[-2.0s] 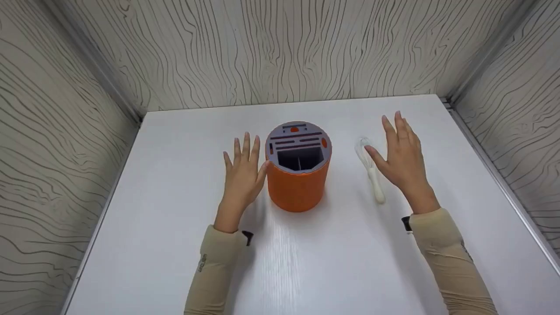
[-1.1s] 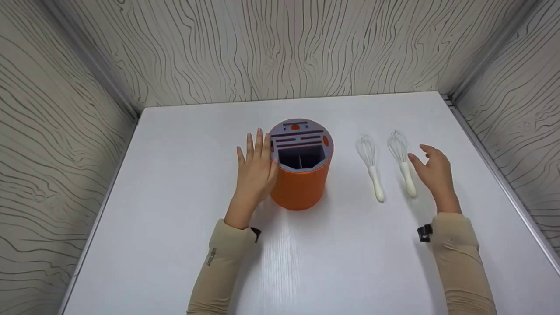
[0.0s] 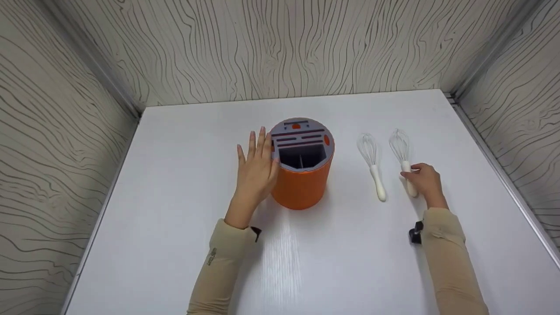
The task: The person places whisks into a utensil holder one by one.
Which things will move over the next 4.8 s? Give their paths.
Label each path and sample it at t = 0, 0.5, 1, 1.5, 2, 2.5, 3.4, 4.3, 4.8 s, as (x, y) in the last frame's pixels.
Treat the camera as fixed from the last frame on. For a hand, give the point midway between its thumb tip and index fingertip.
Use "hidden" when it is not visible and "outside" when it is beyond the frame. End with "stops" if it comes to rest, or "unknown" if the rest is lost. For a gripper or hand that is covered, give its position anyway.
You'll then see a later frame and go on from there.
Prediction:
white whisk: (405, 163) (404, 164) (409, 166) (413, 165) (413, 164) (414, 160) (413, 156) (408, 148) (407, 145)
right hand: (413, 177) (410, 182) (411, 184) (416, 183) (416, 182) (416, 179) (414, 174) (409, 168) (409, 166)

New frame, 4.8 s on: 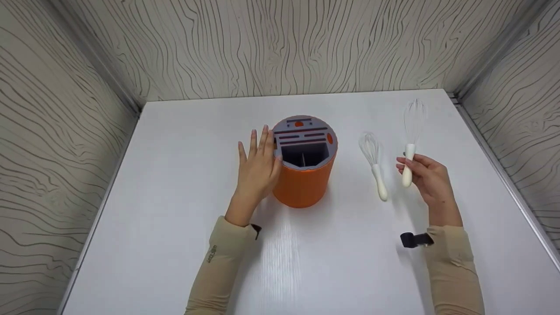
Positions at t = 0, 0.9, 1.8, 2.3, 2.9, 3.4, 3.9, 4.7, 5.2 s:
white whisk: (410, 144) (410, 140) (397, 134) (389, 137) (382, 139) (377, 141) stops
right hand: (412, 166) (410, 162) (397, 157) (388, 160) (382, 163) (376, 165) (372, 167) stops

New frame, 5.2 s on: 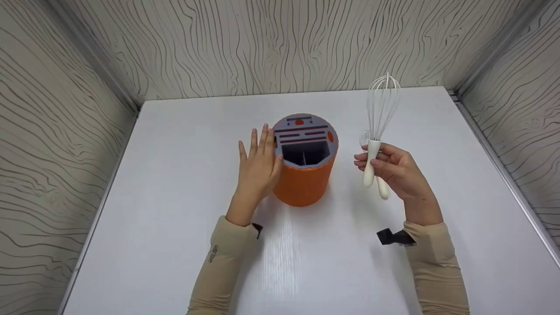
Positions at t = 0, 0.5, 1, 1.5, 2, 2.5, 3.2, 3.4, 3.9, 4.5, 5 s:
white whisk: (374, 139) (369, 138) (363, 133) (357, 130) (351, 126) (337, 127) (321, 124) (319, 123) (313, 123) (310, 130) (307, 139)
right hand: (372, 163) (367, 163) (361, 158) (354, 154) (346, 150) (333, 151) (316, 147) (316, 146) (310, 143) (308, 146) (307, 146)

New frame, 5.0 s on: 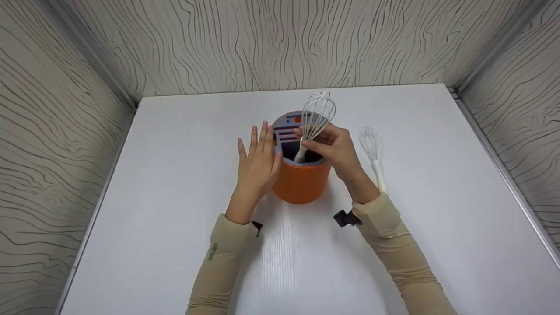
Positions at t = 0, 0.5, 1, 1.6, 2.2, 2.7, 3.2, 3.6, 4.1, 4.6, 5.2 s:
white whisk: (307, 136) (307, 138) (306, 140) (304, 143) (304, 144) (301, 143) (299, 144) (299, 146) (298, 150) (298, 153) (296, 157)

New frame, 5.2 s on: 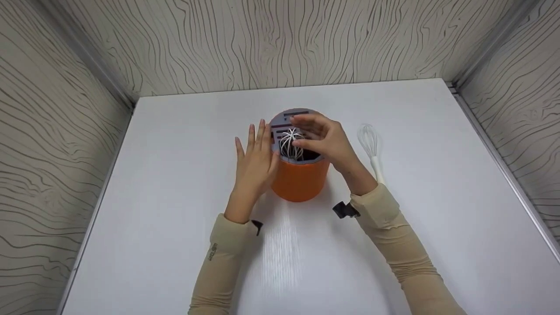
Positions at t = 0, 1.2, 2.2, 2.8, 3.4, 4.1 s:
right hand: (301, 139) (326, 137) (350, 145) (365, 149) (377, 153) (386, 161)

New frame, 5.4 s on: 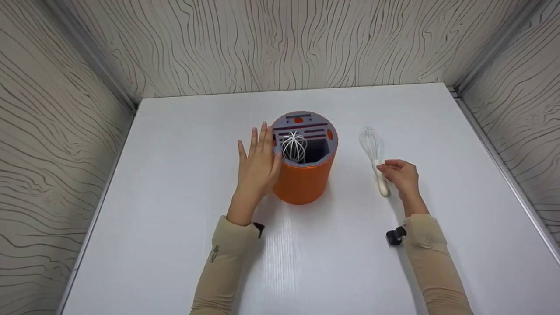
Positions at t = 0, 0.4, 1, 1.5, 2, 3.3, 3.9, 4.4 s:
white whisk: (375, 161) (375, 161) (376, 161) (381, 160) (386, 159) stops

